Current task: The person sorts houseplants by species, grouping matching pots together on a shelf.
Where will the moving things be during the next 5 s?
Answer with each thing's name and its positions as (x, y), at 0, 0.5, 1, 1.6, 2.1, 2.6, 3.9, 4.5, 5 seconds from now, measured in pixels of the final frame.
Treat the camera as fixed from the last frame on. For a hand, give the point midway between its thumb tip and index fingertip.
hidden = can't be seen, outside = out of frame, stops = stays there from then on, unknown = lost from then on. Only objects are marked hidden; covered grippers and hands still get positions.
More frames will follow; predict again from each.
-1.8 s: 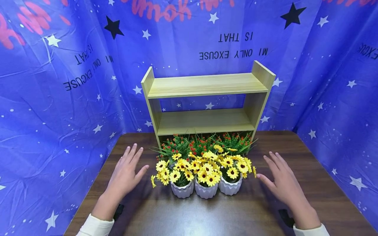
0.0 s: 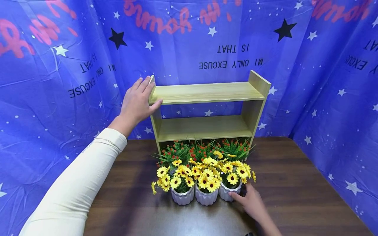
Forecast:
yellow daisies in ribbed white pot: (232, 180) (232, 181) (232, 181) (232, 180) (231, 179) (237, 177) (252, 105) (252, 91) (250, 84)
right hand: (236, 186) (234, 189) (233, 188) (233, 187) (233, 187) (239, 184) (253, 113) (253, 99) (249, 92)

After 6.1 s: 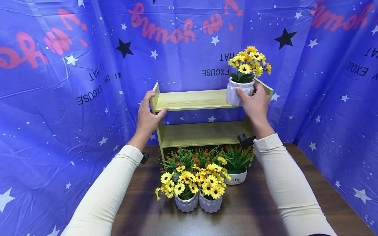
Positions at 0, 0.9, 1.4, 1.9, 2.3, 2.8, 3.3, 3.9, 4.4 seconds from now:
right hand: (244, 84) (245, 84) (249, 117) (245, 156) (240, 174) (232, 187) (222, 195) (217, 197) (213, 195)

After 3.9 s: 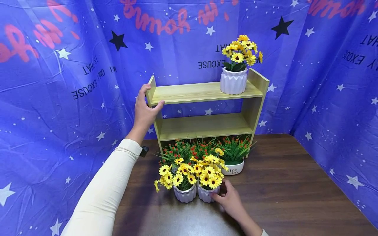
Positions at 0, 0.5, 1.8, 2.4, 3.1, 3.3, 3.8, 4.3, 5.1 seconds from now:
yellow daisies in ribbed white pot: (209, 179) (209, 179) (219, 150) (220, 116) (212, 84) (210, 80) (207, 72) (203, 68) (202, 67)
right hand: (214, 189) (211, 187) (220, 159) (222, 126) (215, 92) (213, 87) (209, 80) (206, 77) (206, 76)

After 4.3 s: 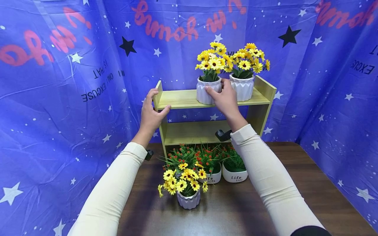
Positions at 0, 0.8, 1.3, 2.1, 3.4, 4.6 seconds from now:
yellow daisies in ribbed white pot: (186, 186) (186, 186) (186, 186) (186, 186) (186, 186) (177, 187)
right hand: (213, 83) (212, 81) (215, 88) (222, 151) (202, 195) (185, 193)

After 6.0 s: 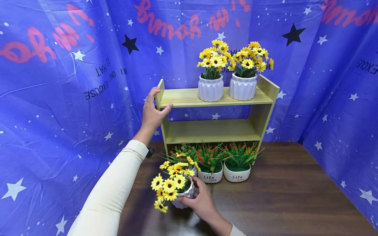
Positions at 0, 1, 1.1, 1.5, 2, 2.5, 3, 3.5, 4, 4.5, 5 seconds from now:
yellow daisies in ribbed white pot: (178, 186) (186, 95) (184, 92) (181, 84) (176, 78) stops
red-flowered grass in white Life pot: (238, 162) (238, 162) (238, 162) (238, 162) (238, 162) (238, 162) (238, 162) (238, 162) (238, 162) (246, 165) (246, 164)
right hand: (183, 188) (193, 100) (191, 97) (186, 91) (181, 86) (190, 95) (237, 135) (261, 157) (250, 170) (244, 168) (244, 168)

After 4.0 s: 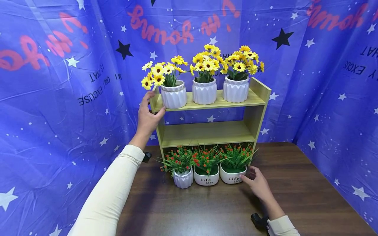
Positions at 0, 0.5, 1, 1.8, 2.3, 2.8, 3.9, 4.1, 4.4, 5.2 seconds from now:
red-flowered grass in white Life pot: (234, 164) (234, 164) (234, 164) (248, 150) (240, 130) (236, 125) (234, 121) stops
right hand: (246, 171) (240, 169) (240, 169) (254, 157) (247, 136) (244, 129) (240, 123) (240, 123) (241, 124) (233, 160)

